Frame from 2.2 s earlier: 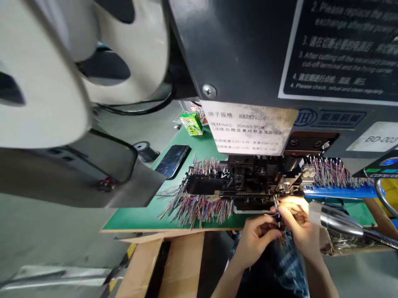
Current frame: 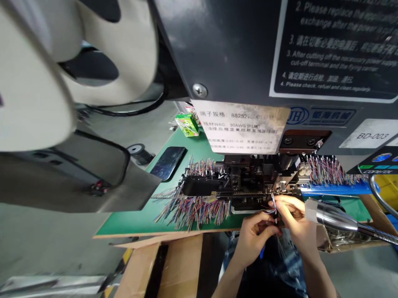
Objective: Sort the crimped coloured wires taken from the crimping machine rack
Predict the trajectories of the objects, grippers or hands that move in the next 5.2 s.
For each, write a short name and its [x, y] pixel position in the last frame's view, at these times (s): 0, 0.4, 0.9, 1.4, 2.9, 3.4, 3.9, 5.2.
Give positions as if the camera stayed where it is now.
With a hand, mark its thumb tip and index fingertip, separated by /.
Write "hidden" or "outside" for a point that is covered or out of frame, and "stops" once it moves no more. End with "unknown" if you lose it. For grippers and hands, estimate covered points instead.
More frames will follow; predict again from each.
multicoloured wire harness with black sleeve: [275, 218] [274, 227] [275, 220] stops
left hand: [282, 228]/[277, 227] [278, 243]/[274, 239] [284, 231]/[278, 231] [281, 228]/[276, 229] [277, 234]/[275, 232] [282, 229]/[274, 231] [280, 227]/[274, 228] [279, 225]/[276, 226]
right hand: [275, 202]/[270, 200] [275, 211]/[273, 218] [277, 205]/[273, 201] [274, 202]/[269, 200] [276, 205]/[271, 205] [275, 205]/[271, 204] [275, 203]/[271, 199] [275, 202]/[271, 200]

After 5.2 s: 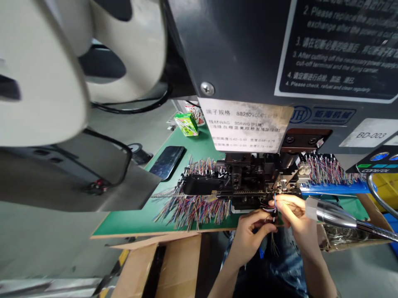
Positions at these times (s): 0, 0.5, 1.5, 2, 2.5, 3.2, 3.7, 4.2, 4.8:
multicoloured wire harness with black sleeve: [275, 217] [274, 218] [274, 216] [272, 227] [275, 216] [273, 217] [274, 218] [274, 216] [276, 234]
left hand: [279, 223]/[276, 225] [279, 230]/[274, 228] [277, 224]/[274, 225] [273, 244]/[270, 240] [275, 224]/[273, 228] [277, 227]/[273, 228] [276, 226]/[273, 232] [274, 224]/[275, 224] [278, 250]/[278, 243]
right hand: [275, 201]/[271, 199] [276, 204]/[272, 203] [274, 201]/[271, 199] [274, 212]/[272, 217] [275, 201]/[272, 202] [276, 202]/[271, 201] [275, 205]/[273, 206] [275, 201]/[272, 200] [283, 244]/[282, 230]

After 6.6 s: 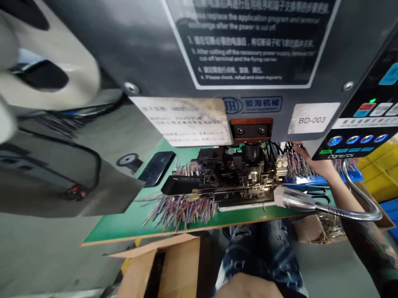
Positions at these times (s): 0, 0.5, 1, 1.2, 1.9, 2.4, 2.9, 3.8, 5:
multicoloured wire harness with black sleeve: hidden hidden hidden hidden [170, 211] [223, 239] [251, 233] [260, 231] [254, 231]

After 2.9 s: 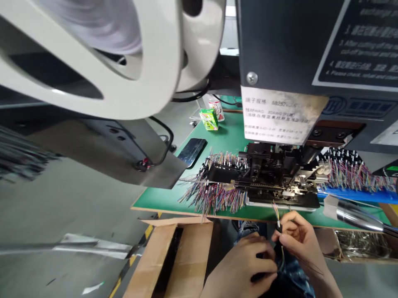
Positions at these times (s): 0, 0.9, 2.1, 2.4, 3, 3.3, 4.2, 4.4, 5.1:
multicoloured wire harness with black sleeve: [279, 229] [292, 230] [284, 229] [286, 228] [287, 230] [293, 228] [294, 225] [297, 222] [293, 229]
left hand: [275, 275]/[272, 281] [292, 219]/[286, 230] [287, 215]/[283, 224] [286, 212]/[284, 219] [283, 222]/[288, 230] [289, 217]/[289, 225] [294, 218]/[290, 226] [293, 221]/[291, 219] [302, 246]/[293, 244]
right hand: [278, 237]/[279, 228] [293, 235]/[292, 231] [279, 229]/[282, 226] [278, 230]/[282, 233] [281, 231]/[282, 231] [283, 230]/[286, 227] [285, 224]/[293, 221] [291, 219]/[296, 217] [293, 216]/[295, 217]

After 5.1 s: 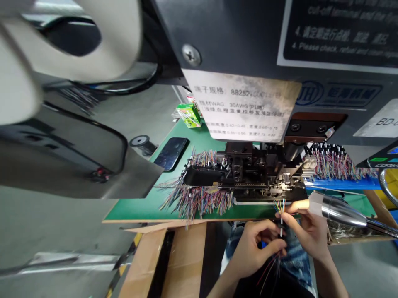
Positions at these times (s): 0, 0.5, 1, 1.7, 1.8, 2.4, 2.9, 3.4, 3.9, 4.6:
multicoloured wire harness with black sleeve: [281, 228] [278, 215] [277, 212] [276, 211] [276, 215] [277, 223] [276, 222] [279, 214] [278, 212] [277, 210]
left hand: [291, 244]/[283, 242] [288, 224]/[281, 226] [283, 220]/[280, 224] [280, 219]/[280, 223] [279, 221]/[280, 225] [280, 227]/[279, 232] [282, 235]/[279, 237] [284, 224]/[279, 226] [285, 219]/[280, 223] [283, 216]/[280, 222]
right hand: [282, 214]/[283, 215] [279, 201]/[277, 199] [274, 201]/[271, 197] [275, 200]/[271, 198] [276, 205]/[272, 203] [281, 218]/[275, 218] [278, 212]/[278, 213] [279, 204]/[275, 200] [279, 201]/[274, 201] [277, 198]/[271, 195]

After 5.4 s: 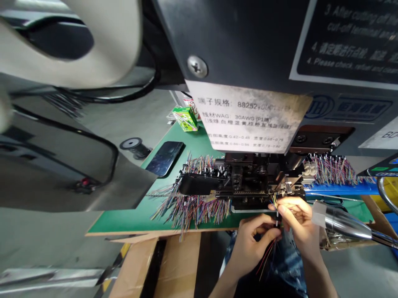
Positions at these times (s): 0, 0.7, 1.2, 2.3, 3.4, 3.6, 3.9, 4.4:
left hand: [282, 230]/[280, 233] [279, 228]/[281, 231] [280, 240]/[279, 243] [280, 231]/[281, 236] [280, 232]/[280, 238] [281, 231]/[280, 236] [280, 230]/[280, 236] [277, 226]/[280, 231]
right hand: [278, 207]/[274, 205] [277, 205]/[273, 203] [280, 212]/[280, 215] [278, 210]/[274, 208] [278, 211]/[275, 209] [279, 211]/[276, 209] [278, 210]/[274, 208] [278, 207]/[274, 204]

